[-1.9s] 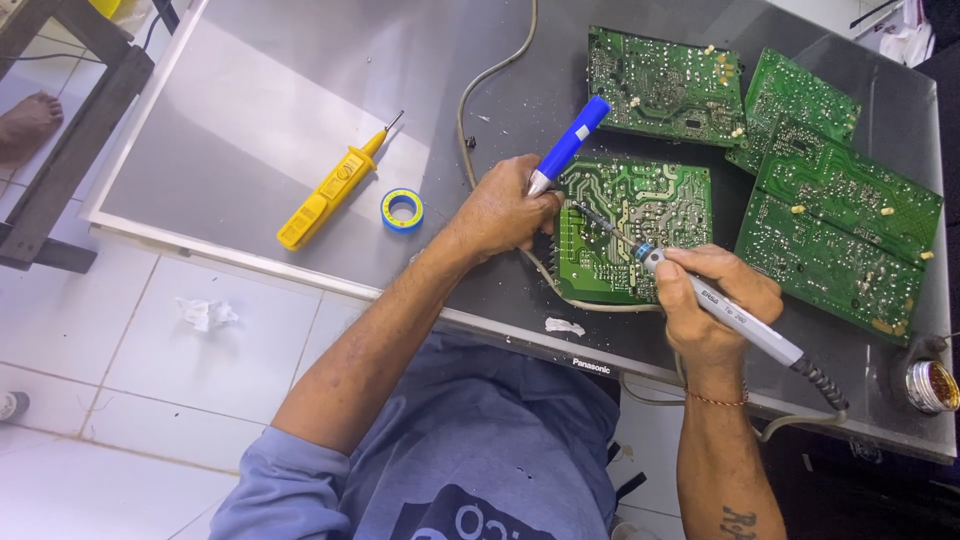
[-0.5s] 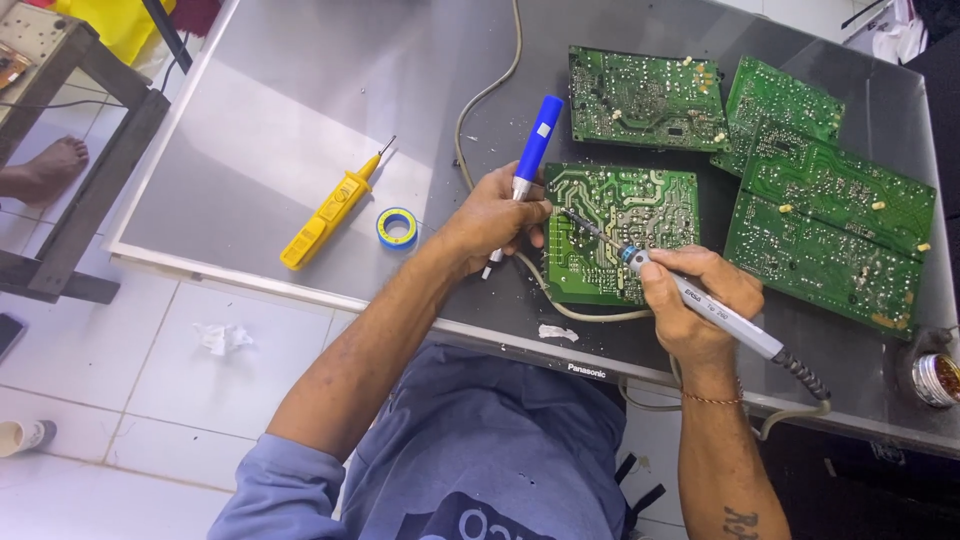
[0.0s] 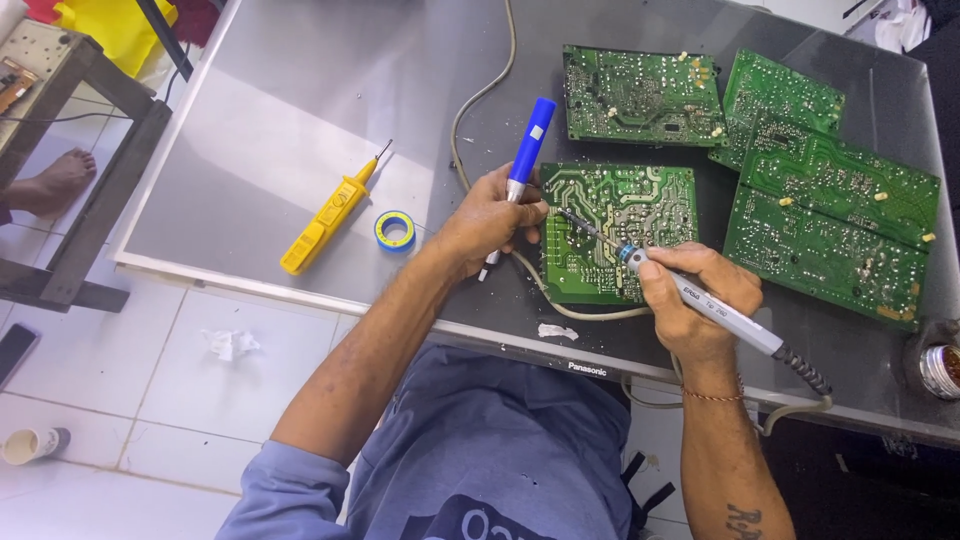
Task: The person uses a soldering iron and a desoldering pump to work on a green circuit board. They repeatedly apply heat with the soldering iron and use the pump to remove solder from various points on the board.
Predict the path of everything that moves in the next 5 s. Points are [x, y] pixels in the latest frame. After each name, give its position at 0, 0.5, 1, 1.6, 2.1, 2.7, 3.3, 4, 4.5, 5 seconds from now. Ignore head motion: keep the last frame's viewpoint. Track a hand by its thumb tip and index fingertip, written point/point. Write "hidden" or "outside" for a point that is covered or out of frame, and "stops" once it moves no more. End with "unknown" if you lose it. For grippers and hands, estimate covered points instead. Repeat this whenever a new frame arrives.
grey soldering iron: [701, 301] [702, 304] [704, 302] [707, 304] [731, 276] [743, 215] [736, 222] [775, 336] [800, 369] [809, 375]
blue and silver desoldering pump: [518, 180] [517, 181] [517, 182] [519, 182] [521, 184] [522, 185] [522, 184] [523, 189] [520, 184] [494, 157]
left hand: [546, 210]/[543, 187] [547, 210]/[542, 186] [549, 211]/[547, 185] [549, 211]/[547, 182] [554, 214]/[550, 175] [554, 215]/[552, 181] [551, 212]/[547, 193] [550, 217]/[533, 214] [547, 211]/[542, 187] [525, 147]/[528, 152]
right hand: [641, 254]/[649, 257] [641, 255]/[651, 259] [652, 258]/[659, 258] [651, 261]/[660, 263] [682, 238]/[677, 240] [697, 184]/[698, 207] [689, 192]/[688, 210] [747, 298]/[744, 304] [786, 338]/[776, 333] [796, 346]/[783, 343]

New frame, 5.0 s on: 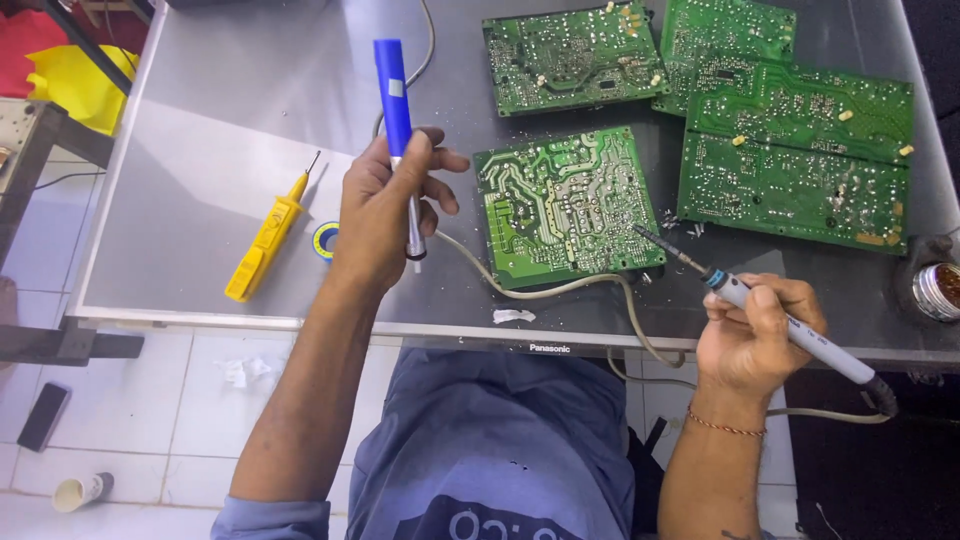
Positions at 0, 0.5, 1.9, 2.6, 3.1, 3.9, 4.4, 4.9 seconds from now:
grey soldering iron: [777, 320] [785, 256] [780, 113] [764, 218] [754, 219] stops
blue and silver desoldering pump: [401, 152] [482, 63] [531, 77] stops
left hand: [425, 136]/[440, 139] [524, 45]/[507, 56] [563, 80]/[546, 71] [567, 85]/[546, 73] [567, 86]/[542, 77] stops
right hand: [759, 292]/[749, 291] [762, 224]/[756, 226] [723, 115]/[719, 113] [723, 191]/[722, 196] [710, 194]/[708, 198] [710, 198]/[710, 202] stops

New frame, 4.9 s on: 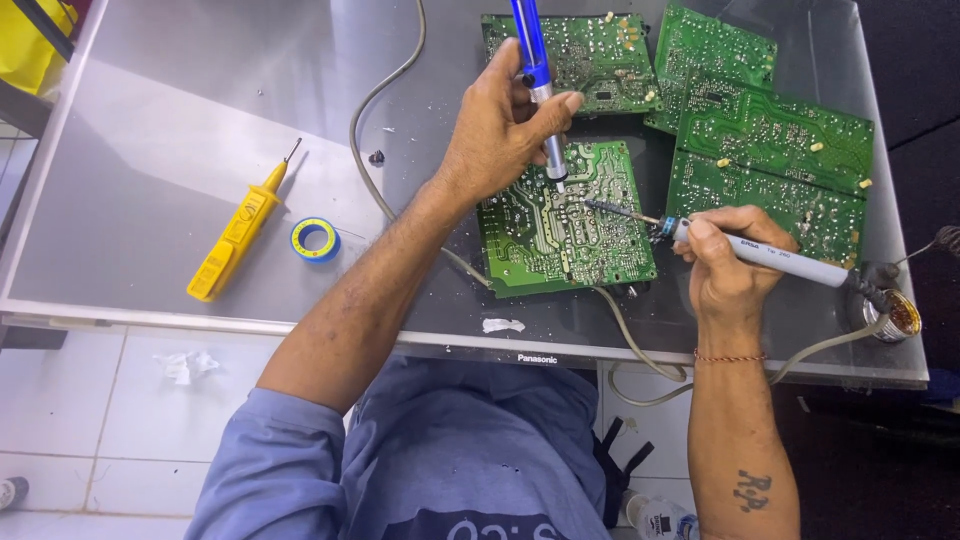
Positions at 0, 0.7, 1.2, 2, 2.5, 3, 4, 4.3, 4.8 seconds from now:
blue and silver desoldering pump: [540, 85] [540, 86] [540, 87] [540, 87] [541, 88] [541, 88] [543, 91] [533, 75] [554, 70]
left hand: [575, 99]/[548, 87] [575, 99]/[545, 89] [573, 101]/[548, 84] [574, 101]/[548, 86] [578, 103]/[546, 90] [581, 105]/[545, 89] [587, 111]/[538, 102] [557, 69]/[554, 78] [552, 66]/[559, 80]

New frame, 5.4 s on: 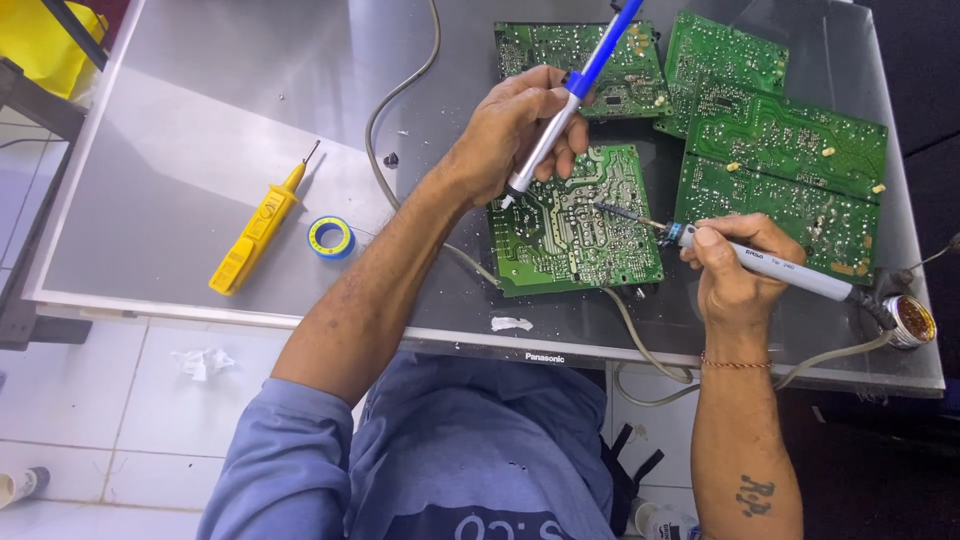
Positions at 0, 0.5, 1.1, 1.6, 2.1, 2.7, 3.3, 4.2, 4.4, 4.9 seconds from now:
left hand: [563, 99]/[575, 100] [580, 101]/[582, 103] [585, 109]/[588, 109] [578, 98]/[593, 114] [570, 95]/[596, 123] [571, 93]/[586, 114] [570, 86]/[559, 97] [572, 89]/[563, 102] [579, 102]/[565, 116] [586, 117]/[572, 128]

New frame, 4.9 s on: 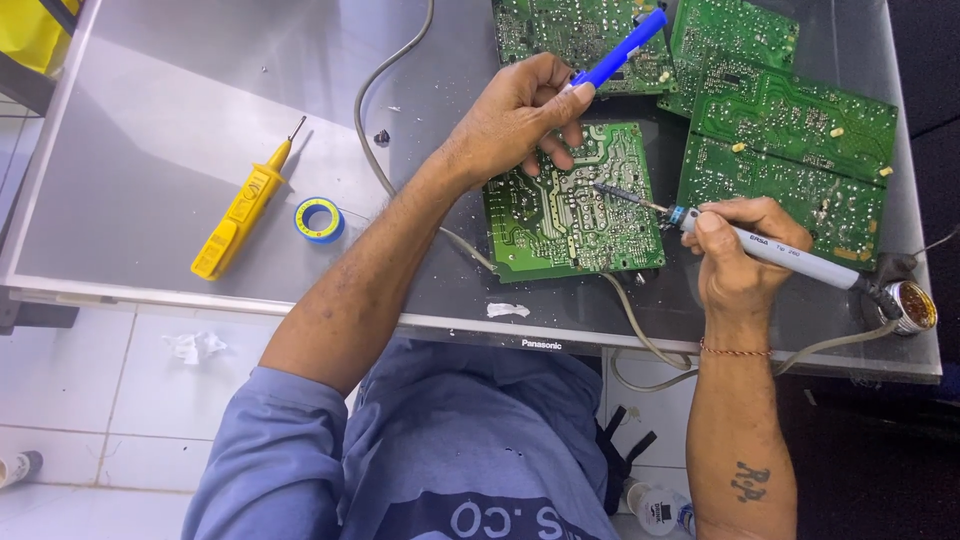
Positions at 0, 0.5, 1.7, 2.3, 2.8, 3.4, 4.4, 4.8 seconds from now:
left hand: [591, 92]/[576, 104] [591, 92]/[575, 106] [581, 129]/[581, 105] [588, 125]/[586, 103] stops

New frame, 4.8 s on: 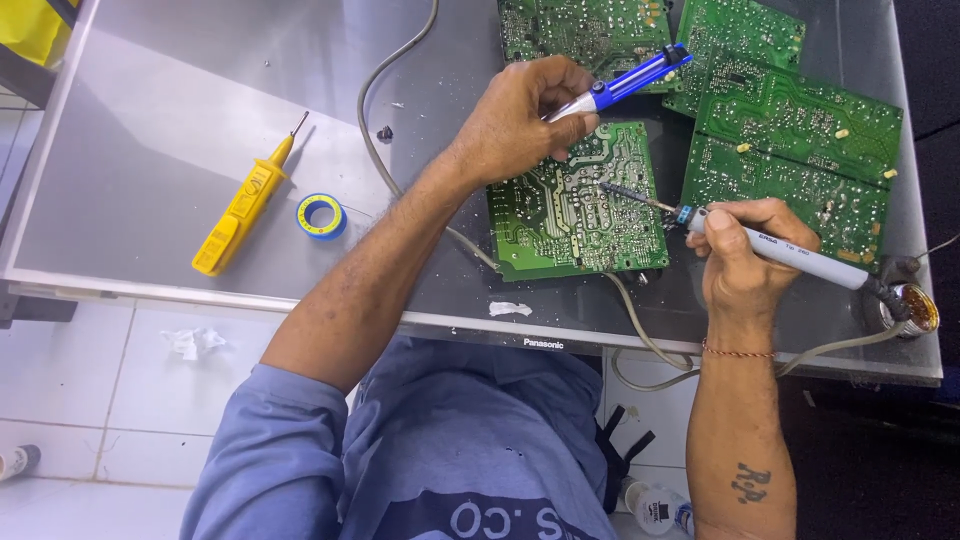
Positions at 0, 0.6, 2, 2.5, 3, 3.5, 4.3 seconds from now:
blue and silver desoldering pump: [591, 100] [588, 98] [588, 98] [589, 79] [465, 156] [447, 196] [471, 193]
left hand: [595, 119]/[594, 104] [591, 118]/[588, 100] [593, 115]/[587, 99] [597, 99]/[593, 87] [479, 165]/[480, 175] [489, 231]/[473, 216] [491, 225]/[475, 233]
right hand: [716, 214]/[713, 212] [707, 212]/[704, 211] stops

